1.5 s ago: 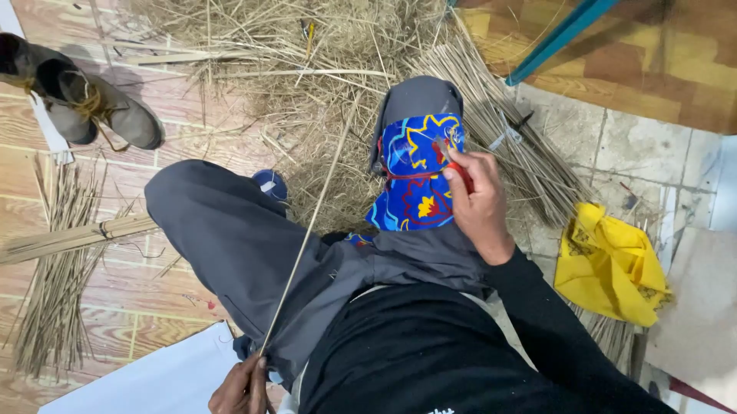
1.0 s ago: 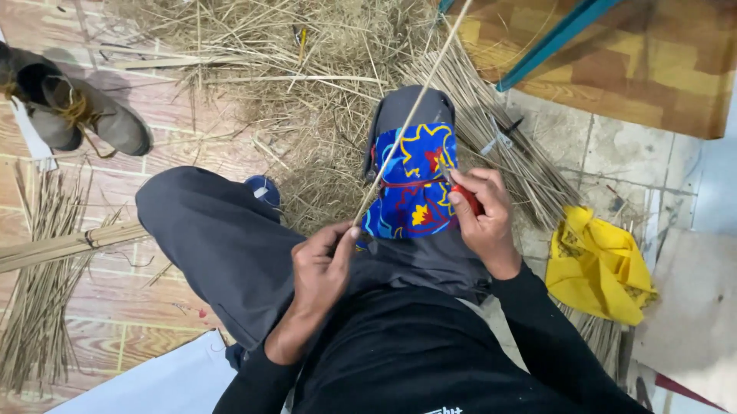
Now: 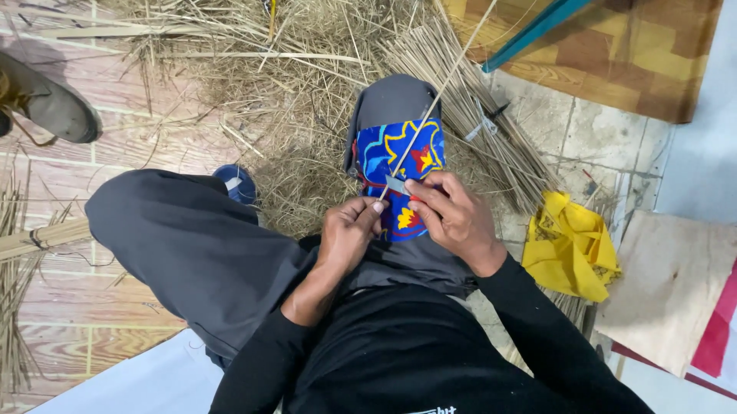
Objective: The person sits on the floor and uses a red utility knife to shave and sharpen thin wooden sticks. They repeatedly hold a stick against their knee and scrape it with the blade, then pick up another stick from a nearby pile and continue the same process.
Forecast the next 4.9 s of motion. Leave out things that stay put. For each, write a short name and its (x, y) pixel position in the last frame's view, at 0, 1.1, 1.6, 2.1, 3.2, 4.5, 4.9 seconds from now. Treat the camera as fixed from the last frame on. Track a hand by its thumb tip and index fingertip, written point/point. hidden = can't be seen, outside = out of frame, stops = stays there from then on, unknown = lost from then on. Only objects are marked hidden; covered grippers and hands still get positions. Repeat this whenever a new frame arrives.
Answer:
red utility knife: (410, 194) (410, 187) (410, 194) (415, 188) (424, 178) (409, 190) (409, 190)
thin wooden stick: (439, 97) (434, 106) (442, 105) (432, 124) (333, 257) (442, 103) (441, 104)
left hand: (377, 205)/(386, 213) (372, 220)/(380, 225) (387, 203)/(393, 211) (362, 248)/(369, 256) (251, 381)/(264, 380) (380, 203)/(384, 196) (382, 202)/(385, 196)
right hand: (413, 201)/(407, 185) (410, 197)/(405, 178) (409, 202)/(405, 184) (414, 196)/(408, 176) (424, 187)/(424, 167) (410, 198)/(404, 181) (409, 201)/(403, 182)

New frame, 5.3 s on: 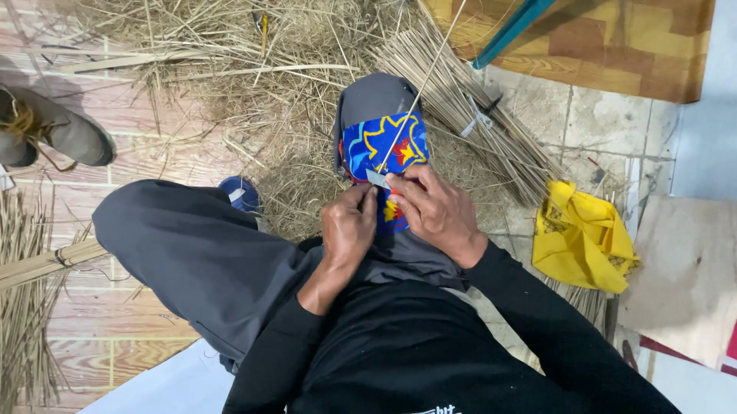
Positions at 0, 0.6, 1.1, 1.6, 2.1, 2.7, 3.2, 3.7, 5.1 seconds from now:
red utility knife: (391, 187) (402, 180) (413, 177) (442, 177) (403, 181) (401, 178) stops
thin wooden stick: (418, 97) (409, 125) (307, 265) (316, 132) (423, 95) (424, 92) (418, 93) (413, 98) (424, 100)
left hand: (373, 192)/(375, 188) (338, 253)/(341, 250) (221, 383)/(222, 376) (295, 264)/(289, 255) (381, 191)/(380, 189) (377, 189)/(380, 191) (376, 191)/(377, 195) (370, 204)/(371, 209) (370, 199)/(371, 206)
right hand: (394, 195)/(385, 179) (399, 188)/(396, 168) (412, 188)/(413, 167) (434, 179)/(435, 158) (403, 188)/(399, 173) (401, 185)/(396, 168) (399, 182)/(390, 165) (395, 181)/(391, 165) (402, 181)/(396, 164)

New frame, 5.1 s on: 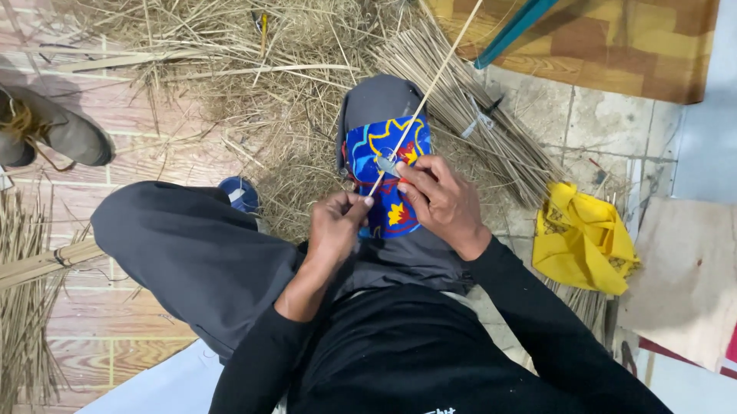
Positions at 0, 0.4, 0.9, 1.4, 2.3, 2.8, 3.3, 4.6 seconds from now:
red utility knife: (401, 177) (402, 176) (400, 178) (403, 177) (447, 168) (436, 186) (431, 192) (401, 173)
thin wooden stick: (424, 101) (401, 141) (410, 118) (407, 133) (298, 209) (366, 79) (398, 72) (397, 138)
left hand: (369, 201)/(369, 207) (330, 277)/(331, 282) (354, 240)/(355, 243) (334, 268)/(334, 269) (245, 340)/(247, 345) (327, 206)/(323, 205) (349, 204)/(342, 203) (372, 183)/(369, 183)
right hand: (401, 184)/(395, 167) (400, 182)/(395, 164) (398, 186)/(393, 171) (401, 184)/(397, 166) (441, 171)/(443, 153) (429, 192)/(429, 172) (421, 191)/(420, 172) (400, 181)/(396, 163)

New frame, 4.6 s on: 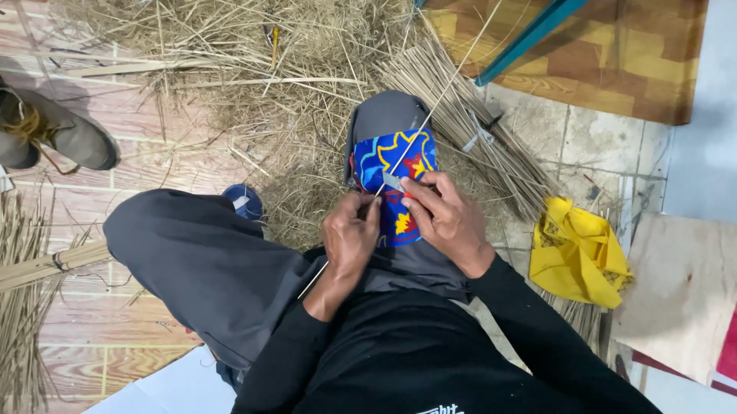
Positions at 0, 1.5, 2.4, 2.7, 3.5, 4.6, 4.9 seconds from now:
red utility knife: (405, 192) (410, 190) (426, 181) (440, 183) (420, 199) (406, 196) (407, 195)
thin wooden stick: (402, 158) (329, 262) (270, 296) (327, 179) (444, 112) (444, 113) (440, 118)
left hand: (376, 201)/(373, 201) (286, 327)/(283, 330) (203, 405)/outside (267, 325)/(263, 325) (369, 217)/(368, 219) (377, 217)/(375, 220) (372, 225)/(370, 228)
right hand: (404, 200)/(401, 182) (410, 198)/(410, 181) (423, 187)/(423, 168) (433, 188)/(436, 168) (416, 206)/(414, 187) (406, 203)/(400, 185) (405, 201)/(401, 184)

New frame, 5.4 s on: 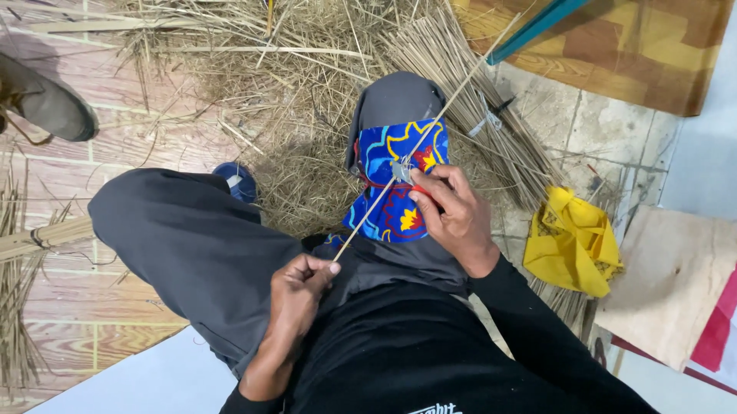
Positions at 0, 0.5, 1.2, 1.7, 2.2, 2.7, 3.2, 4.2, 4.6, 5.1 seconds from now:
red utility knife: (416, 186) (419, 184) (461, 182) (321, 271) (375, 210) (383, 196) (477, 193) (415, 182) stops
thin wooden stick: (421, 140) (375, 204) (264, 304) (183, 306) (321, 166) (342, 131) (446, 92) (400, 159) (372, 204) (395, 172)
left hand: (337, 269)/(332, 269) (286, 337)/(287, 343) outside (25, 335)/(0, 357) unknown
right hand: (412, 191)/(410, 173) (418, 190)/(418, 171) (434, 189)/(433, 167) (309, 283)/(303, 272) (343, 212)/(341, 203) (357, 189)/(352, 184) (464, 195)/(474, 164) (416, 192)/(409, 174) stops

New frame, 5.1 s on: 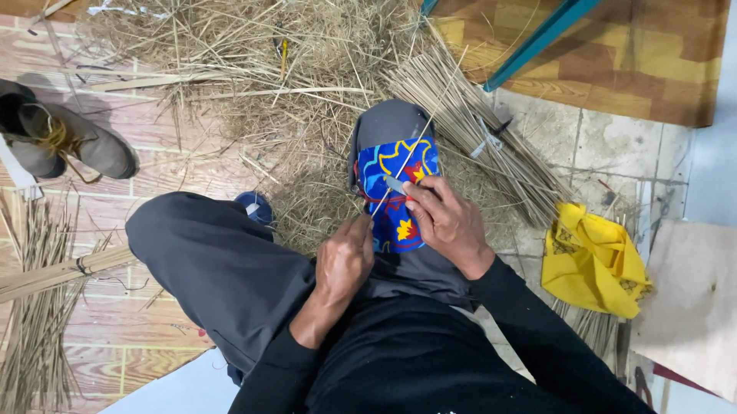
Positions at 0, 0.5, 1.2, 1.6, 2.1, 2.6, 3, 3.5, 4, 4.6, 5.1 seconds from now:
red utility knife: (407, 194) (401, 195) (410, 191) (420, 186) (406, 199) (403, 198) (412, 192) (424, 186) (437, 200) (416, 200) (399, 201)
thin wooden stick: (390, 187) (356, 236) (326, 297) (284, 277) (396, 181) (394, 182) (335, 275) (274, 269) (391, 143) (389, 171) (396, 173)
left hand: (372, 227)/(371, 217) (350, 256)/(352, 246) (306, 333)/(306, 320) (269, 352)/(270, 342) (376, 217)/(374, 213) (370, 226)/(372, 218) (322, 297)/(322, 286) (258, 346)/(258, 336) (353, 235)/(352, 225) (363, 221)/(370, 218) (369, 224)/(377, 221)
right hand: (408, 202)/(402, 187) (405, 203)/(397, 186) (414, 200)/(411, 184) (421, 195)/(421, 176) (408, 208)/(401, 191) (405, 207)/(399, 189) (415, 201)/(413, 183) (423, 194)/(422, 175) (431, 204)/(429, 184) (416, 207)/(409, 189) (403, 208)/(395, 193)

